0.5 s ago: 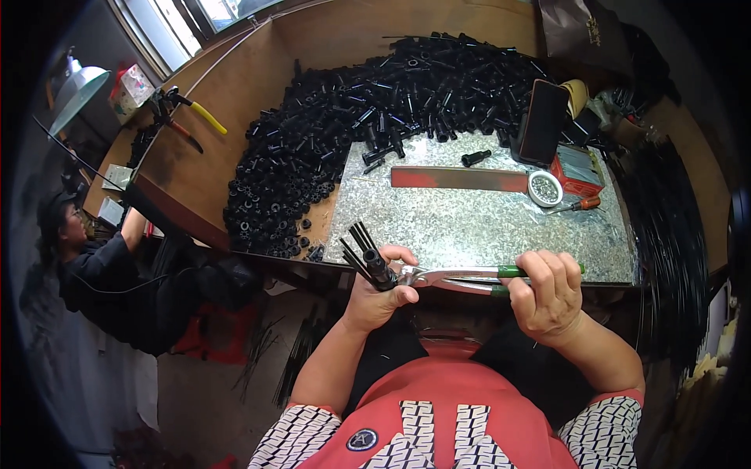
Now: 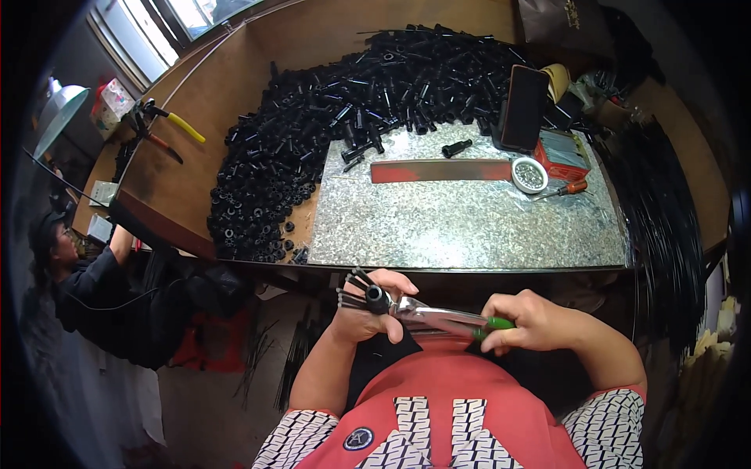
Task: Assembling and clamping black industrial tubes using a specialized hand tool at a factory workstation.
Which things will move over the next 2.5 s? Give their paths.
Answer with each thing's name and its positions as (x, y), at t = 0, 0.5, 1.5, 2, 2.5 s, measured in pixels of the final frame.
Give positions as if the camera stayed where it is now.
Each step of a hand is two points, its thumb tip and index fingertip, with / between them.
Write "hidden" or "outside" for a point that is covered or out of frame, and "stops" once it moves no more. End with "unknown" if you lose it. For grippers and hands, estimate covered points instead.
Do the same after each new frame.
green-handled metal pliers: (452, 320) (454, 294) (470, 289) (457, 302) (502, 219)
black tube assembly with thin rods: (373, 298) (376, 279) (406, 282) (394, 278) (371, 282)
left hand: (398, 343)/(409, 288) (414, 323)/(416, 278) (437, 327)/(434, 269) (429, 322)/(421, 265) (417, 312)/(403, 268)
right hand: (487, 352)/(494, 333) (495, 318)/(496, 299) (514, 303)/(488, 269) (463, 323)/(475, 310) (524, 235)/(525, 228)

